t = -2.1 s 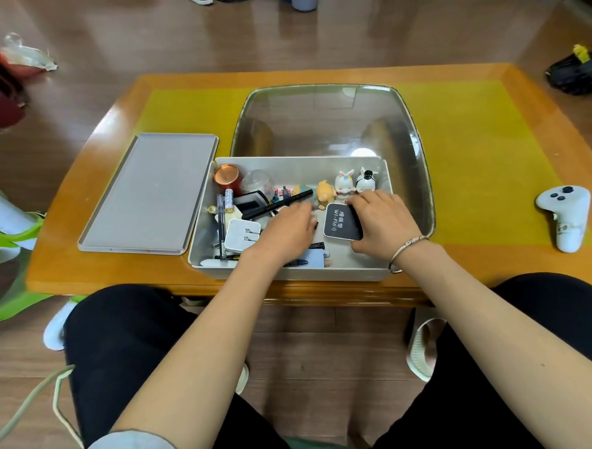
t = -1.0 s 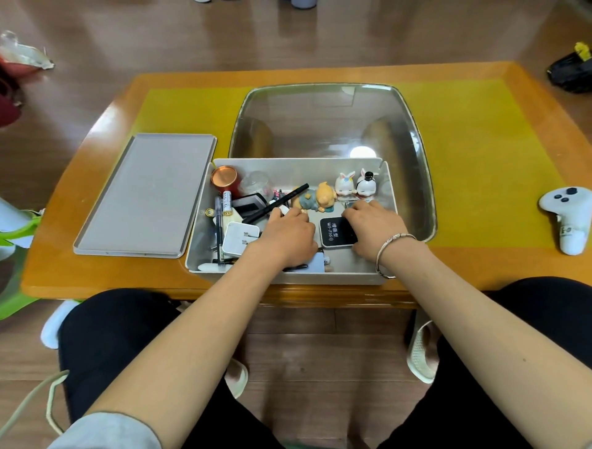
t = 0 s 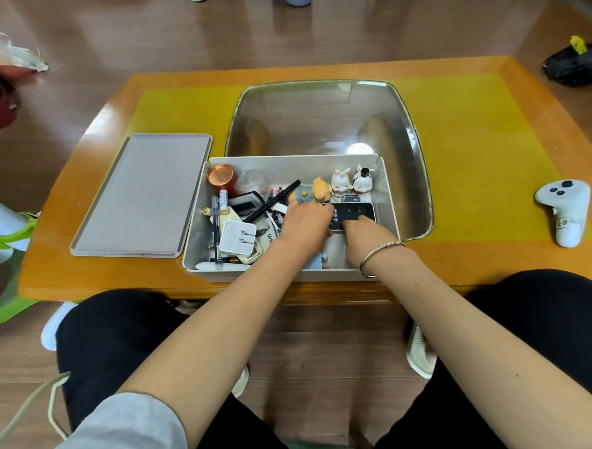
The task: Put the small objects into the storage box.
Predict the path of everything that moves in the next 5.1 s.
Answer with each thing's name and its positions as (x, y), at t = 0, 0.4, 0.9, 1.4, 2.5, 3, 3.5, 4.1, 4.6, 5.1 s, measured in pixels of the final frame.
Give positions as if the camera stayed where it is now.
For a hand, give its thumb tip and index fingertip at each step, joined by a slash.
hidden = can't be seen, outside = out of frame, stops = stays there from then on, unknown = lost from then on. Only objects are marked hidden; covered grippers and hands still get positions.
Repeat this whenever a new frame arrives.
light blue charger: (314, 262) (314, 262) (314, 262) (314, 262) (310, 246) (332, 210) (277, 209) (255, 206) (259, 205) (271, 208)
left hand: (328, 224)/(325, 214) (326, 217)/(320, 206) (259, 202)/(260, 192) (202, 225)/(190, 186) (211, 231)/(193, 191) (207, 208)/(197, 189) (287, 213)/(270, 197) (263, 210)/(242, 194) (263, 214)/(245, 194) (274, 219)/(261, 194)
right hand: (352, 240)/(347, 231) (348, 240)/(346, 223) (337, 243)/(332, 219) (332, 242)/(318, 217) (306, 258)/(301, 241) (331, 222)/(340, 205) (329, 253)/(338, 226) (329, 257)/(324, 243) (321, 236)/(317, 221) (322, 232)/(310, 213)

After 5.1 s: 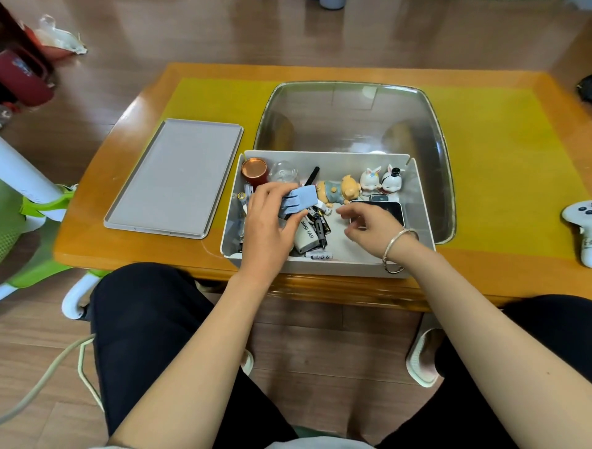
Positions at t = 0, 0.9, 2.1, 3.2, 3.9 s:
light blue charger: (300, 199) (363, 214) (356, 207) (364, 213) (378, 243)
left hand: (303, 210)/(293, 184) (352, 219)/(346, 192) (332, 213)/(332, 190) (355, 238)/(356, 190) (375, 260)/(375, 227)
right hand: (346, 227)/(336, 208) (351, 224)/(362, 206) (357, 219)/(370, 192) (355, 235)/(367, 187) (421, 214)/(425, 192)

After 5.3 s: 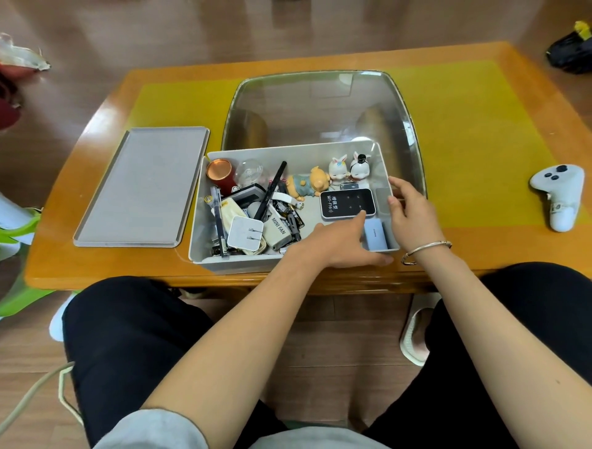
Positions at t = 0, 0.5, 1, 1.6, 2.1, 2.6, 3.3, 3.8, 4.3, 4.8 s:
light blue charger: hidden hidden hidden hidden hidden (231, 222) (230, 225) (248, 200) (284, 203) (246, 191)
white charger: (245, 233) (245, 233) (245, 233) (245, 233) (245, 233) (245, 233) (245, 233) (245, 233) (294, 237) (334, 239)
left hand: (394, 258)/(367, 212) (380, 261)/(367, 222) (226, 218)/(220, 188) (194, 216)/(196, 218) (194, 208)/(205, 221) (200, 210)/(204, 217) (200, 215)/(203, 220) (199, 216)/(192, 204) (290, 211)/(273, 182) (253, 200)/(233, 177)
right hand: (391, 196)/(388, 176) (391, 197)/(388, 176) (308, 220)/(305, 205) (268, 205)/(260, 195) (241, 206)/(246, 215) (248, 213)/(236, 206) (237, 219)/(234, 215) (253, 206)/(255, 187) (291, 225)/(298, 201) (326, 245)/(333, 223)

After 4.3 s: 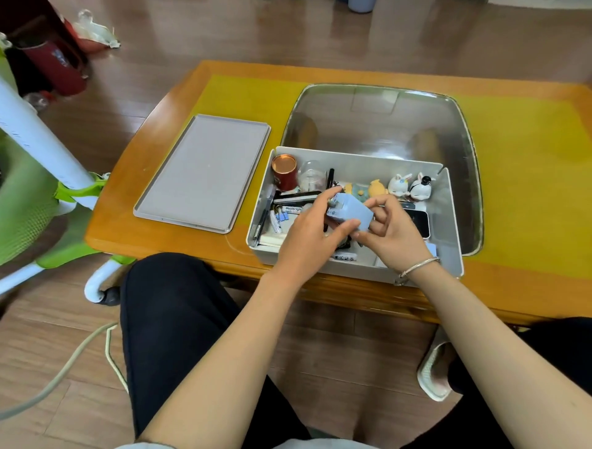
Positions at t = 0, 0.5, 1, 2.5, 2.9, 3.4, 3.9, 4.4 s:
light blue charger: (350, 211) (314, 193) (328, 197) (372, 217) (375, 220) (369, 217) (376, 229) (387, 229)
white charger: (356, 246) (392, 256) (366, 251) (376, 255) (376, 255) (376, 255) (376, 255) hidden
left hand: (355, 220)/(340, 188) (318, 203)/(303, 177) (329, 210)/(324, 178) (356, 222)/(353, 195) (365, 224)/(353, 207) (361, 233)/(357, 208) (381, 256)/(375, 211) (390, 259)/(386, 202)
right hand: (349, 234)/(363, 211) (377, 260)/(385, 239) (360, 252)/(365, 225) (368, 236)/(373, 209) (368, 238)/(379, 211) (378, 229)/(383, 199) (387, 222)/(386, 201) (384, 221)/(392, 200)

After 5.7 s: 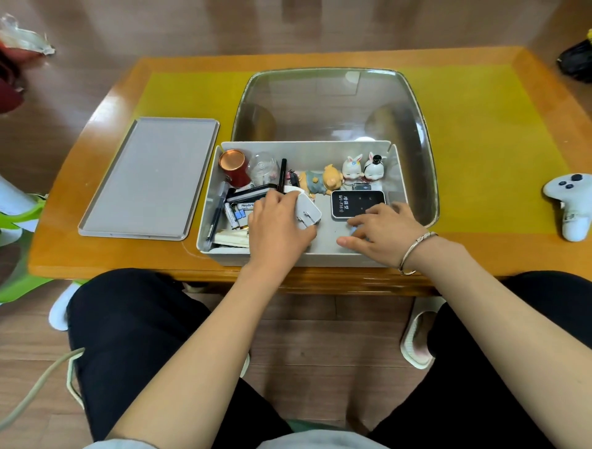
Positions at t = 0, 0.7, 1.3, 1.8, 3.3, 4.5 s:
white charger: (305, 209) (308, 211) (308, 211) (307, 211) (325, 202) (320, 206)
left hand: (314, 220)/(298, 194) (317, 221)/(296, 193) (319, 221)/(296, 192) (317, 221)/(295, 192) (320, 220)/(318, 185) (323, 219)/(310, 197)
right hand: (336, 236)/(348, 246) (338, 240)/(351, 221) (333, 240)/(354, 217) (332, 249)/(347, 249) (322, 227)/(325, 183) (329, 223)/(331, 197)

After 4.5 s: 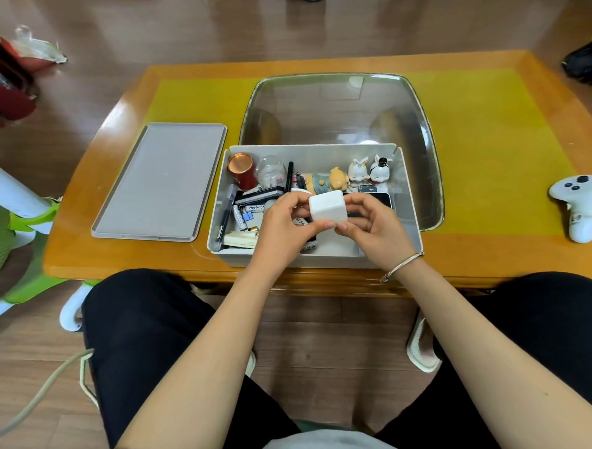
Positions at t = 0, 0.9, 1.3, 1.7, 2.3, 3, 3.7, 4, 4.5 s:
white charger: (327, 207) (372, 198) (393, 195) (391, 207) (388, 242) stops
left hand: (330, 220)/(317, 199) (364, 256)/(348, 211) (369, 256)/(375, 239) (367, 256)/(368, 234) (367, 257)/(369, 242) (366, 256)/(360, 253) (371, 260)/(364, 243) (289, 216)/(291, 211) (223, 220)/(212, 185)
right hand: (336, 225)/(337, 199) (361, 217)/(371, 177) (382, 211)/(389, 175) (378, 224)/(384, 188) (370, 234)/(392, 229) (407, 224)/(383, 225) (386, 204)/(385, 194) (338, 216)/(332, 205) (278, 237)/(301, 218)

